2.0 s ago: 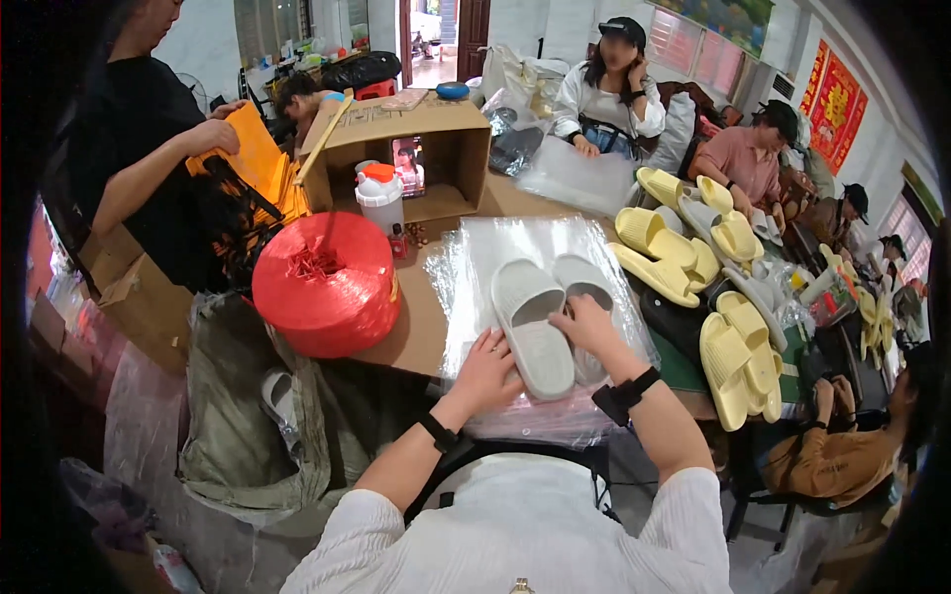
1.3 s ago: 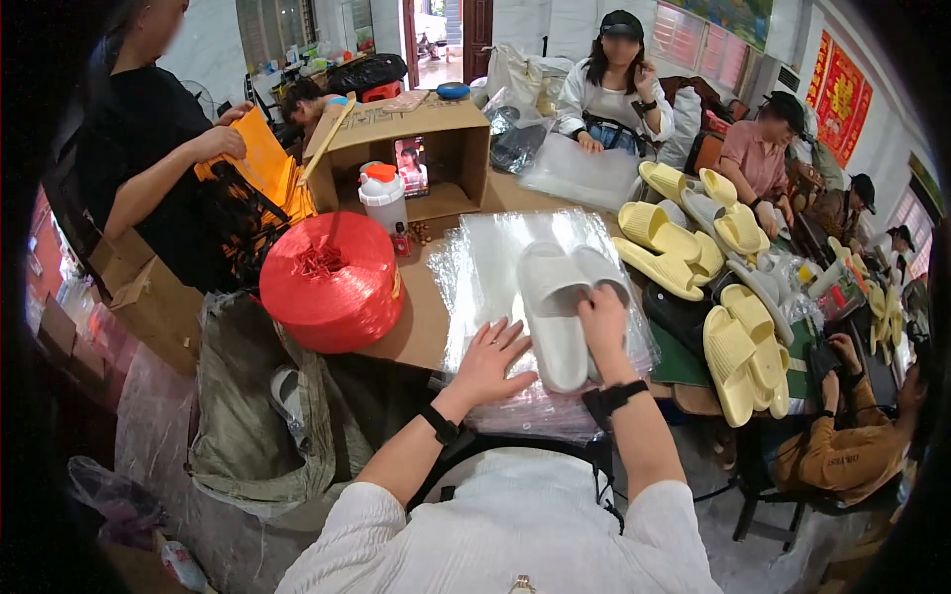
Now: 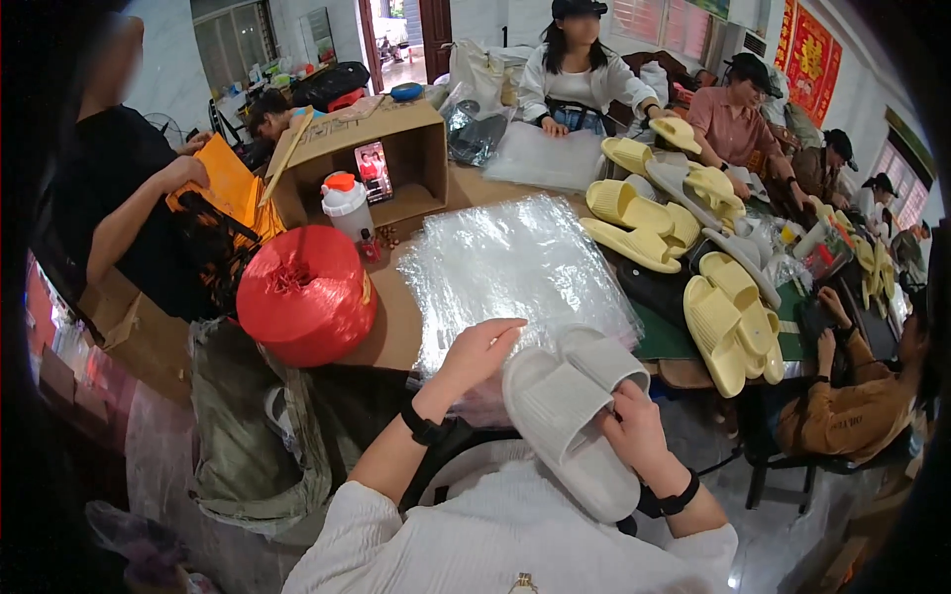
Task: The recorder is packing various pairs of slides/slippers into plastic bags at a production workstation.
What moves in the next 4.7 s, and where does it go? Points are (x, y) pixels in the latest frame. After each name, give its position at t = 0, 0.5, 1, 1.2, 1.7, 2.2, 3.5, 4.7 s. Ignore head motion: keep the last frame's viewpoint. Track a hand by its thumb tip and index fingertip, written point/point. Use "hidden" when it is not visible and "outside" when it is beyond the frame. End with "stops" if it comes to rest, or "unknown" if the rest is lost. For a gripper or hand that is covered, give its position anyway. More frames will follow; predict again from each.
pair of light grey slides: (576, 416) (550, 366) (509, 281) (503, 292) (505, 310) (505, 310) (505, 310) (522, 297)
left hand: (516, 331)/(521, 323) (553, 375)/(570, 351) (525, 374)/(542, 346) (485, 379)/(474, 329) (437, 376)/(435, 345) (435, 396)/(441, 375) (458, 353)/(448, 369) (491, 345)/(483, 332)
right hand: (600, 416)/(603, 406) (558, 360)/(565, 353) (508, 276)/(520, 271) (498, 318)/(515, 290) (624, 372)/(613, 337) (603, 384)/(602, 374) (590, 338)/(598, 337) (557, 345)/(578, 323)

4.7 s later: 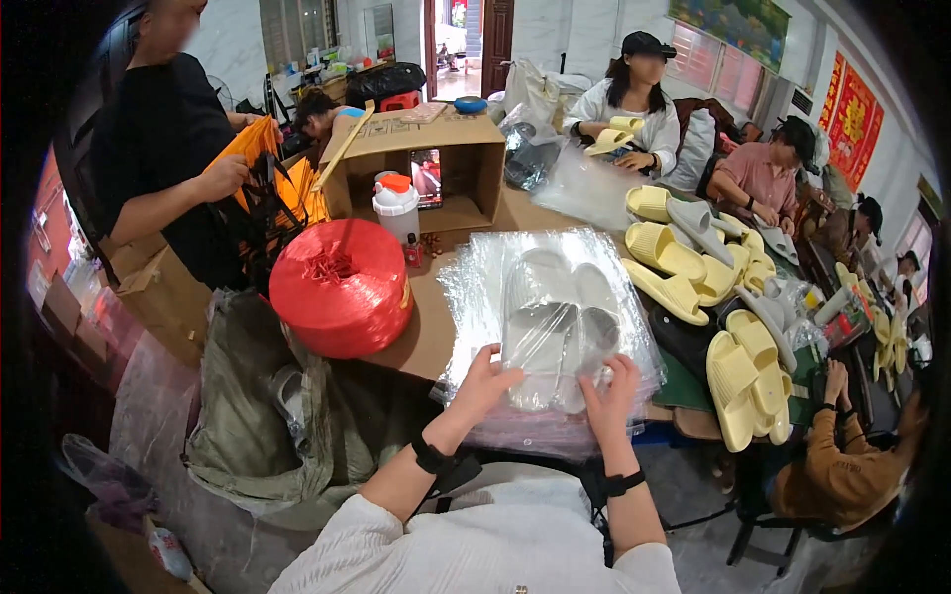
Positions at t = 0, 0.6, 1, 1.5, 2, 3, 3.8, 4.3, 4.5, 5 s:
pair of light grey slides: (560, 327) (594, 330) (391, 293) (263, 407) (293, 425) stops
pair of yellow slides: (741, 377) (741, 377) (741, 377) (741, 377) (741, 377) (743, 375) (637, 336) (570, 353) (568, 354) (593, 354)
clear plastic bag: (562, 319) (595, 326) (402, 294) (264, 406) (293, 425) stops
left hand: (520, 368)/(512, 354) (539, 406)/(539, 372) (373, 402)/(365, 372) (272, 452)/(261, 443) (304, 461)/(293, 461) (533, 399)/(536, 363) stops
right hand: (582, 378)/(606, 359) (591, 387)/(620, 365) (574, 410)/(577, 387) (596, 387)/(596, 386) (594, 394)/(597, 394) (751, 393)/(762, 379) (652, 339)/(649, 320) (568, 348)/(587, 353) (566, 345)/(585, 353) (595, 343)/(606, 358)

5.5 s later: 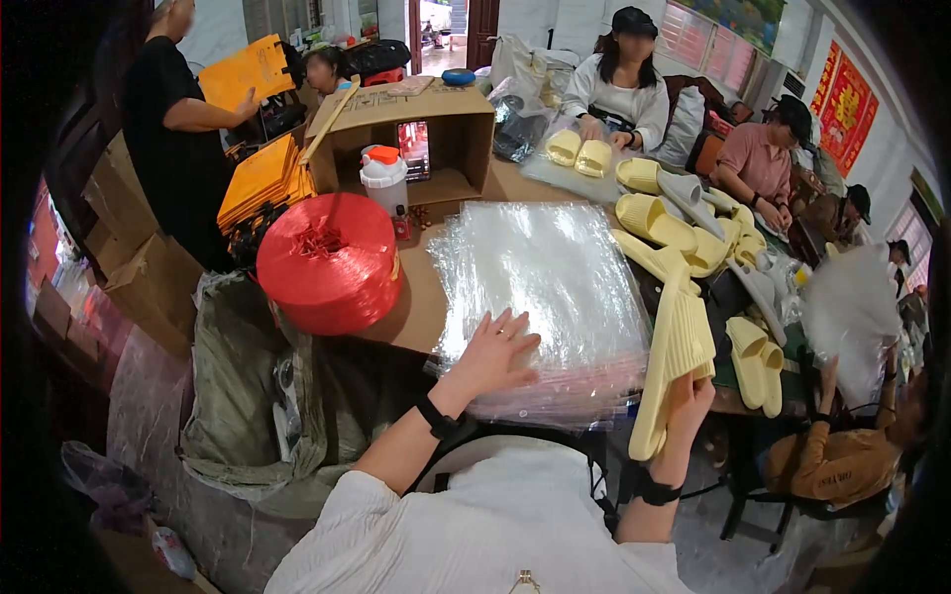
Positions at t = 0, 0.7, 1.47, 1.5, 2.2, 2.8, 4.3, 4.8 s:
pair of yellow slides: (673, 356) (665, 390) (599, 406) (599, 406) (574, 370) (524, 296) stops
stack of clear plastic bags: (850, 315) (850, 315) (850, 315) (850, 315) (850, 315) (850, 315) (752, 348) (741, 345)
left hand: (533, 382)/(538, 338) (527, 345)/(527, 339) (528, 334)/(533, 333) (529, 336)/(534, 335) (557, 375)/(575, 348) (510, 376)/(528, 355) (562, 448)/(575, 407) (552, 441)/(564, 402)
right hand: (686, 361)/(682, 355) (669, 399)/(668, 386) (598, 409)/(609, 419) (597, 409)/(609, 419) (576, 374)/(587, 382) (526, 387)/(526, 368) (792, 407)/(808, 351) (782, 342)/(810, 285)

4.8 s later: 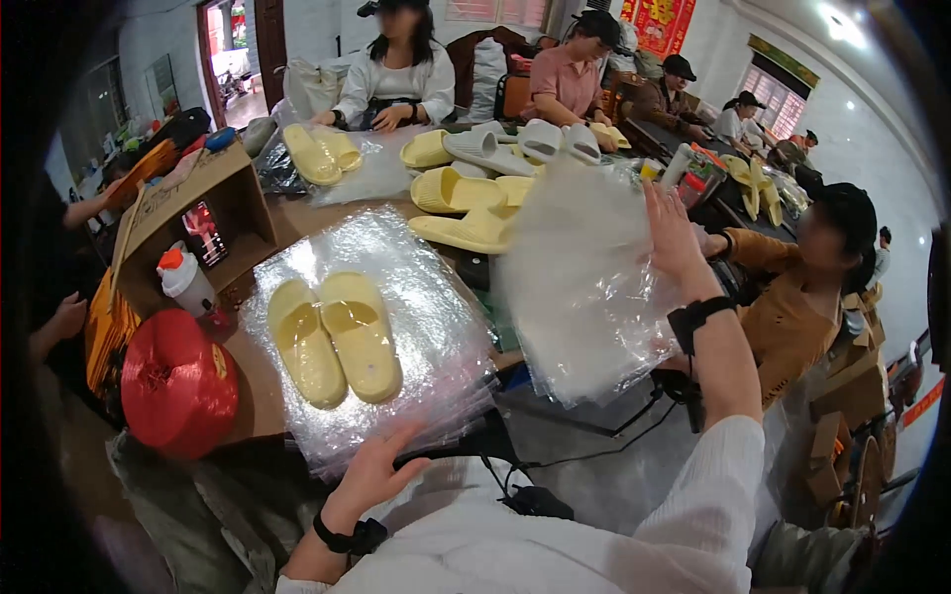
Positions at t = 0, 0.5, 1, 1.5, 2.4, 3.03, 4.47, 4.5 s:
pair of yellow slides: (334, 339) (334, 339) (334, 339) (343, 339) (297, 440) (262, 481) (203, 510) (203, 510)
clear plastic bag: (364, 330) (364, 330) (365, 329) (362, 330) (314, 443) (276, 489) (209, 517) (209, 517)
stack of clear plastic bags: (585, 279) (601, 271) (635, 249) (563, 217) (366, 337) (380, 324) (354, 338) (359, 335)
left hand: (427, 463)/(420, 421) (296, 382)/(268, 364) (322, 348)/(294, 346) (312, 352)/(308, 350) (284, 450)/(280, 424) (234, 497)/(246, 467) (270, 372)/(240, 348) (274, 365)/(245, 344)
right hand: (641, 249)/(648, 180) (681, 226)/(669, 207) (629, 226)/(619, 215) (549, 263)/(542, 255) (428, 280)/(427, 283) (442, 293)/(443, 290) (425, 297)/(445, 286) (429, 296)/(456, 282)

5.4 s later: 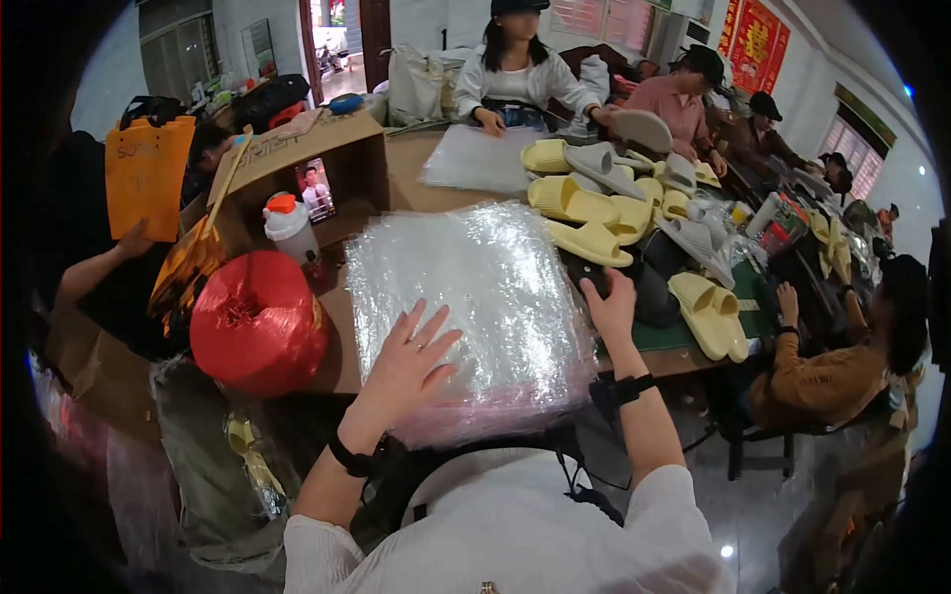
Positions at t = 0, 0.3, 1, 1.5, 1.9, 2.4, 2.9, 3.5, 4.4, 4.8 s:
pair of black slides: (624, 287) (623, 274) (638, 193) (476, 295) (469, 309) (464, 298) (531, 283) (644, 352) (554, 425) (501, 388)
left hand: (449, 365)/(456, 331) (468, 378)/(462, 341) (472, 374)/(465, 337) (482, 386)/(469, 336) (477, 384)/(469, 338) (477, 379)/(464, 350) (490, 393)/(468, 335) (449, 386)/(443, 343) (479, 358)/(485, 338) (493, 376)/(500, 347)
right hand: (584, 283)/(609, 267) (622, 284)/(668, 274) (693, 168)/(673, 111) (520, 235)/(488, 207) (472, 308)/(489, 278) (457, 287)/(481, 284) (542, 273)/(559, 284) (658, 379)/(651, 366) (558, 418)/(581, 415) (509, 384)/(525, 385)

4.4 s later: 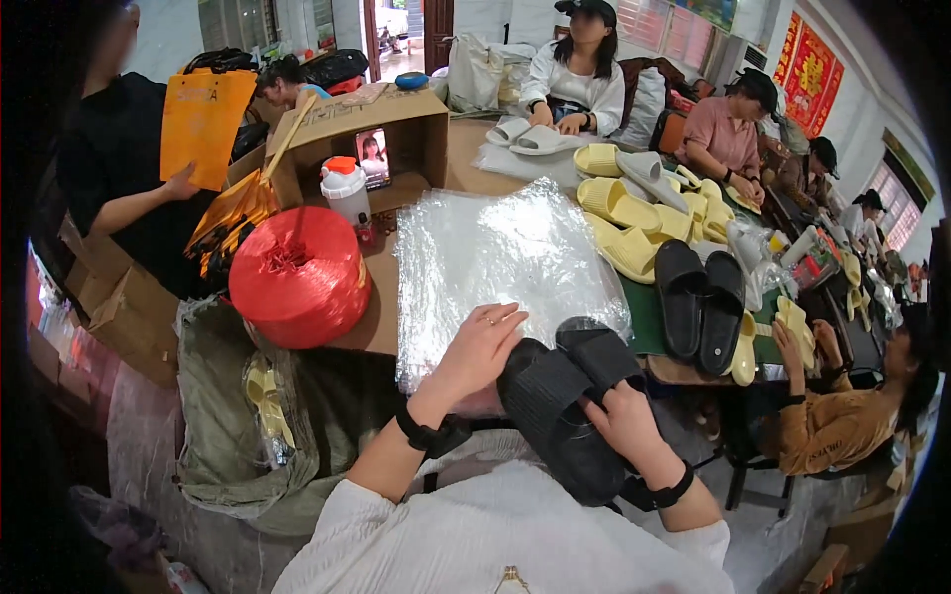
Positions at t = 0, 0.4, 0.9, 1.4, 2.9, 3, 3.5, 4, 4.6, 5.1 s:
pair of black slides: (576, 411) (532, 369) (503, 277) (506, 289) (506, 289) (506, 289) (516, 290) (516, 287) (547, 283) (414, 262)
clear plastic bag: (513, 290) (502, 291) (503, 287) (499, 293) (510, 281) (511, 281) (511, 281) (512, 279) (544, 278) (419, 261)
left hand: (516, 335)/(524, 317) (527, 353)/(538, 327) (516, 369)/(542, 339) (430, 357)/(430, 311) (442, 327)/(429, 342) (446, 327)/(432, 345) (451, 330)/(438, 331) (486, 318)/(455, 314) (488, 343)/(480, 315) (396, 380)/(351, 330)
right hand: (581, 406)/(602, 407) (538, 366)/(554, 370) (503, 276)/(512, 284) (521, 344)/(543, 300) (594, 330)/(601, 344) (586, 332)/(597, 349) (539, 341)/(557, 330) (541, 340)/(559, 330) (545, 353)/(567, 320) (502, 380)/(515, 334)

